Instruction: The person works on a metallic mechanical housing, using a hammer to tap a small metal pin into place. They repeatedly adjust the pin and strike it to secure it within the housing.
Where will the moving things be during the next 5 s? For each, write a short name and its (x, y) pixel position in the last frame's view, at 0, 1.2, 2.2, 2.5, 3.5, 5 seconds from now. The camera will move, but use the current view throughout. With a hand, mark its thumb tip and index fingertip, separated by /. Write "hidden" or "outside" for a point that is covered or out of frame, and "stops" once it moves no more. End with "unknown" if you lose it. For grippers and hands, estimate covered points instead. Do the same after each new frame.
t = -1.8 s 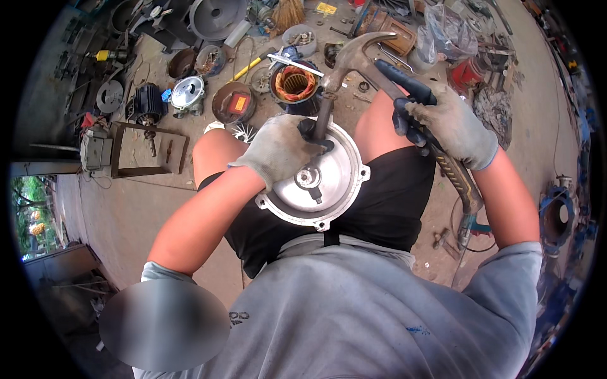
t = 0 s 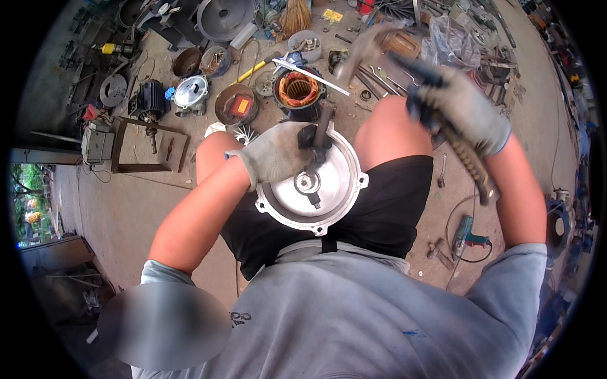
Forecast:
claw hammer with black and yellow grip: (429, 99) (418, 120) (452, 115) (415, 116) (449, 116) (460, 100)
right hand: (423, 83)/(402, 55) (413, 120)/(394, 86) (442, 90)/(433, 56) (410, 117)/(396, 84) (444, 99)/(433, 59) (439, 87)/(427, 79)

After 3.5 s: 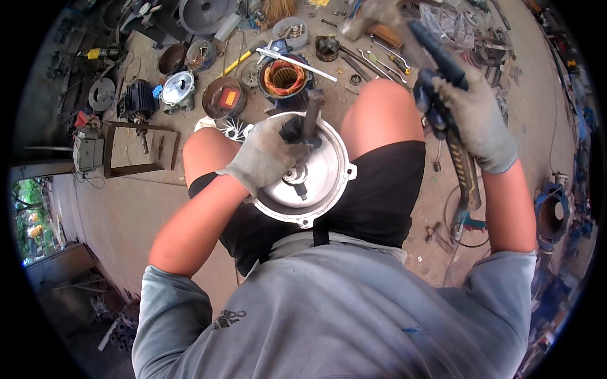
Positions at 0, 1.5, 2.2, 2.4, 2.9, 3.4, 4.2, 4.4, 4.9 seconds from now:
claw hammer with black and yellow grip: (438, 99) (453, 81) (419, 115) (402, 121) (427, 109) (487, 123) (410, 127) (415, 123) (407, 105)
dark steel punch rod: (310, 121) (312, 126) (309, 131) (309, 130) (305, 132) (201, 92) (203, 113) (212, 106) (225, 101)
left hand: (305, 149)/(310, 132) (302, 151)/(310, 138) (305, 154)/(307, 134) (303, 157)/(307, 136) (298, 154)/(305, 134) (211, 98)/(230, 94) (211, 123)/(217, 117) (220, 120)/(226, 109) (232, 110)/(242, 99)
right hand: (432, 81)/(418, 38) (426, 68)/(413, 60) (412, 110)/(397, 84) (399, 121)/(383, 92) (420, 103)/(401, 69) (491, 81)/(476, 52) (386, 95)/(387, 82) (385, 89)/(385, 75) (372, 67)/(369, 63)

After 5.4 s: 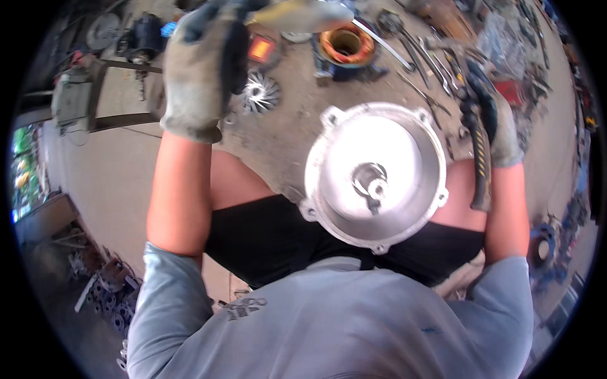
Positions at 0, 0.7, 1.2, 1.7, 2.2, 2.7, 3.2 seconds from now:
claw hammer with black and yellow grip: (476, 123) (478, 143) (442, 142) (407, 102) (421, 84) stops
dark steel punch rod: (223, 84) (193, 103) (192, 97) (190, 91) stops
round silver housing with central shaft: (376, 176) (376, 176) (376, 176) (376, 176) (376, 176) (370, 182) (357, 175)
left hand: (238, 20)/outside (189, 109)/(187, 108) (255, 74)/(266, 46) (257, 54)/(266, 46) (293, 66)/(306, 53) (365, 138)/(367, 97) (337, 153)/(346, 105)
right hand: (476, 81)/(469, 65) (482, 102)/(476, 88) (441, 132)/(437, 135) (429, 124)/(424, 115) (439, 59)/(454, 50) (387, 149)/(406, 102) (382, 140)/(388, 106)

